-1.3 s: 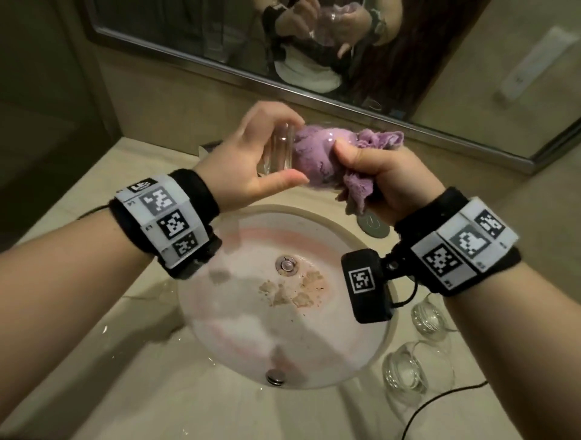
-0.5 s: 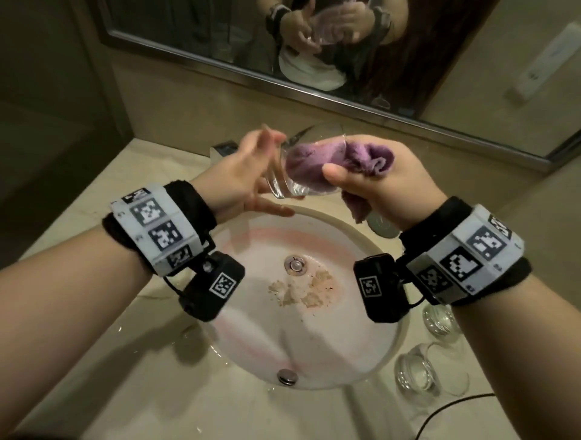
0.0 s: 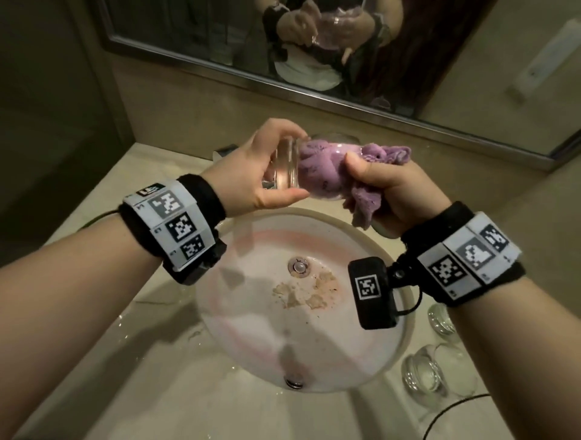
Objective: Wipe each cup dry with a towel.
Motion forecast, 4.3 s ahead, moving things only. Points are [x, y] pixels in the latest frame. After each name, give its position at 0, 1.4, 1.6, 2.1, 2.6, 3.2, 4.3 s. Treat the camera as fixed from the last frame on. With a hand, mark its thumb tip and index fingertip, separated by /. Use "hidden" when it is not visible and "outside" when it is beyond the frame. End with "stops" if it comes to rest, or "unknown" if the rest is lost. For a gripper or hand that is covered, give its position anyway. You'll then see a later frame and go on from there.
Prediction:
purple and gray towel: [348, 172] [351, 177] [356, 170] [341, 203] [435, 246] [408, 264] [438, 310]
clear glass tumbler: [316, 166] [299, 194] [294, 197] [343, 218] [468, 262] [558, 364] [470, 380]
left hand: [308, 195]/[304, 139] [288, 184]/[287, 186] [263, 193]/[294, 193] [322, 218]/[339, 206] [494, 276]/[449, 235] [411, 277]/[396, 258] [431, 309]/[430, 308]
right hand: [339, 157]/[327, 157] [353, 176]/[340, 169] [356, 163]/[345, 167] [426, 162]/[343, 190] [503, 284]/[474, 228] [541, 364]/outside [519, 360]/[542, 333]

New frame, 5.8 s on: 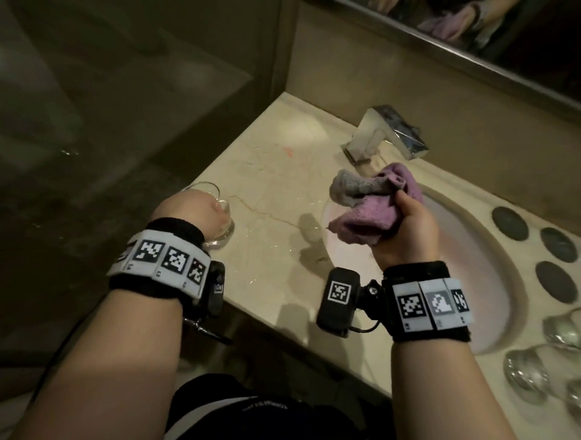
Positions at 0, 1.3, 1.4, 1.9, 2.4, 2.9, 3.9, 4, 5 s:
purple and gray towel: [374, 204] [568, 138] [557, 143] outside outside [549, 177] outside [570, 127] outside
clear glass tumbler: [211, 214] outside outside outside outside outside outside outside outside
left hand: [225, 207]/[217, 219] [543, 154]/[568, 159] [547, 157]/[557, 155] outside/[562, 136] [560, 127]/[550, 144] outside/[543, 92] outside/[541, 95] outside/[537, 100] outside
right hand: [393, 190]/[381, 174] outside/[576, 133] outside/[562, 137] outside outside outside/[550, 126] outside/[565, 98] outside outside

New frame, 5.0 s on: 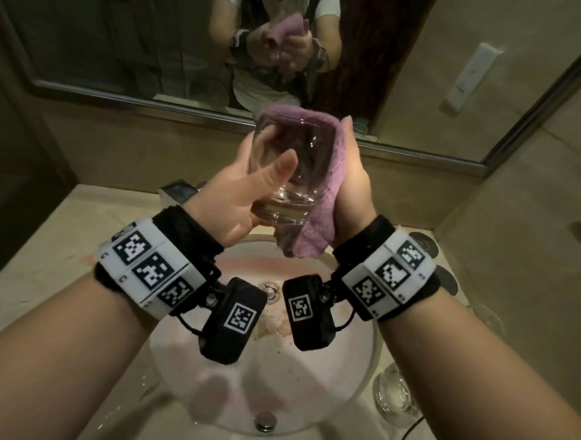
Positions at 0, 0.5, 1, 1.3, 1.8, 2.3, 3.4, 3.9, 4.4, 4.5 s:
purple and gray towel: [324, 181] [305, 168] [342, 151] [343, 174] [321, 153] [352, 169] [290, 181] [278, 191] [291, 206] [291, 208]
clear glass tumbler: [290, 170] [276, 159] [308, 137] [313, 146] [299, 129] [286, 181] [260, 187] [261, 191] [273, 200] [272, 203]
left hand: [301, 164]/[294, 127] [305, 133]/[292, 124] [307, 124]/[277, 90] [339, 175]/[317, 117] [330, 109]/[310, 98] [303, 199]/[276, 154] [260, 194]/[287, 179] [261, 196]/[289, 174] [268, 195]/[291, 190] [271, 196]/[296, 194]
right hand: [335, 112]/[282, 138] [332, 127]/[322, 109] [367, 101]/[325, 100] [359, 121]/[311, 141] [360, 112]/[328, 109] [346, 118]/[357, 118] [321, 158]/[276, 200] [295, 170]/[271, 169] [285, 243]/[263, 213] [294, 249]/[255, 207]

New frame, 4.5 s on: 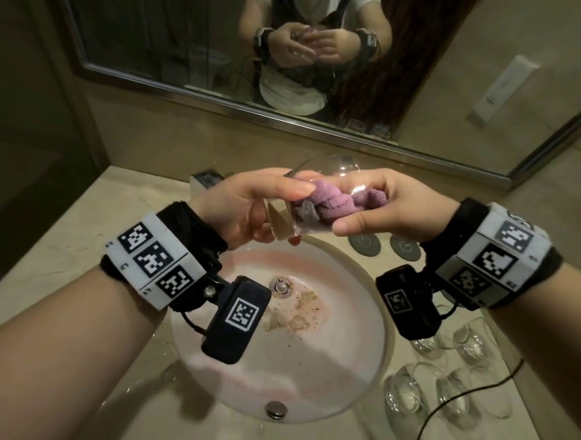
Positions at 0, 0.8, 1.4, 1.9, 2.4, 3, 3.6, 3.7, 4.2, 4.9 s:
purple and gray towel: [334, 201] [329, 186] [269, 229] [282, 226] [267, 233] [309, 184] [323, 175] [327, 175] [309, 178] [317, 171]
clear glass tumbler: [316, 195] [311, 185] [254, 229] [264, 221] [261, 221] [295, 179] [309, 172] [313, 172] [299, 178] [304, 169]
left hand: [323, 186]/[334, 189] [312, 183]/[304, 166] [242, 230]/[240, 210] [269, 221]/[252, 192] [232, 193]/[260, 233] [281, 171]/[271, 143] [293, 141]/[286, 142] [299, 146]/[289, 140] [275, 145]/[277, 160] [294, 136]/[288, 137]
right hand: [334, 240]/[299, 197] [307, 220]/[307, 184] [255, 258]/[249, 231] [258, 259]/[259, 222] [260, 250]/[247, 221] [286, 201]/[293, 187] [306, 193]/[310, 178] [311, 191]/[317, 176] [294, 193]/[293, 182] [299, 194]/[305, 180]

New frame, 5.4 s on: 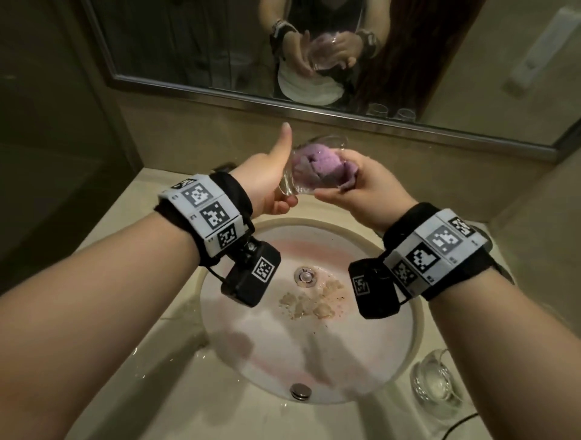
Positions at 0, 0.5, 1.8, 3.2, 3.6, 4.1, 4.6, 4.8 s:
purple and gray towel: [322, 168] [337, 152] [362, 143] [352, 150] [404, 134] [342, 130] [360, 145] [347, 147]
clear glass tumbler: [313, 166] [323, 154] [341, 145] [334, 154] [328, 167] [310, 156] [321, 172] [315, 169]
left hand: [293, 119]/[306, 177] [305, 124]/[303, 132] [325, 129]/[321, 114] [330, 176]/[316, 129] [329, 166]/[310, 147] [298, 123]/[299, 141] [326, 160]/[306, 159] [308, 145]/[296, 160]
right hand: [298, 193]/[302, 164] [326, 175]/[324, 151] [340, 160]/[350, 154] [346, 161]/[344, 166] [402, 111]/[392, 107] [364, 163]/[367, 131] [370, 129]/[349, 125] [363, 161]/[352, 139]

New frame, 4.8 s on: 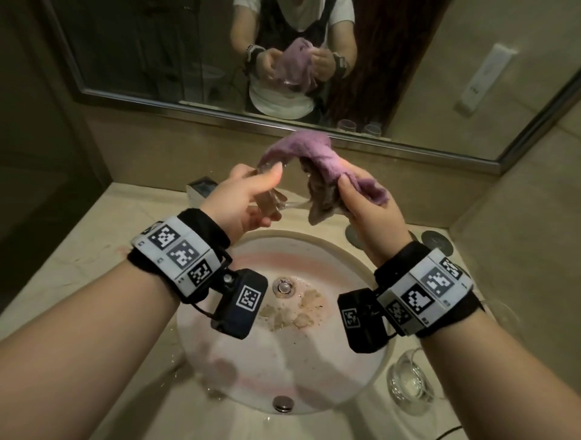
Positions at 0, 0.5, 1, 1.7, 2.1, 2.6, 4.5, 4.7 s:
purple and gray towel: [320, 166] [333, 171] [363, 193] [314, 193] [343, 174] [295, 195] hidden [368, 197]
clear glass tumbler: [290, 186] [307, 198] [281, 206] [295, 196] [306, 199] [279, 172] [304, 188] [288, 189]
left hand: [283, 164]/[272, 177] [296, 192]/[300, 193] [285, 221]/[275, 189] [307, 180]/[306, 185] [303, 193]/[301, 172] [281, 150]/[318, 176] [317, 201]/[319, 149] [301, 180]/[303, 158]
right hand: [334, 179]/[324, 159] [361, 167]/[345, 164] [395, 172]/[374, 172] [317, 209]/[305, 169] [354, 162]/[328, 160] [306, 162]/[314, 159] unknown

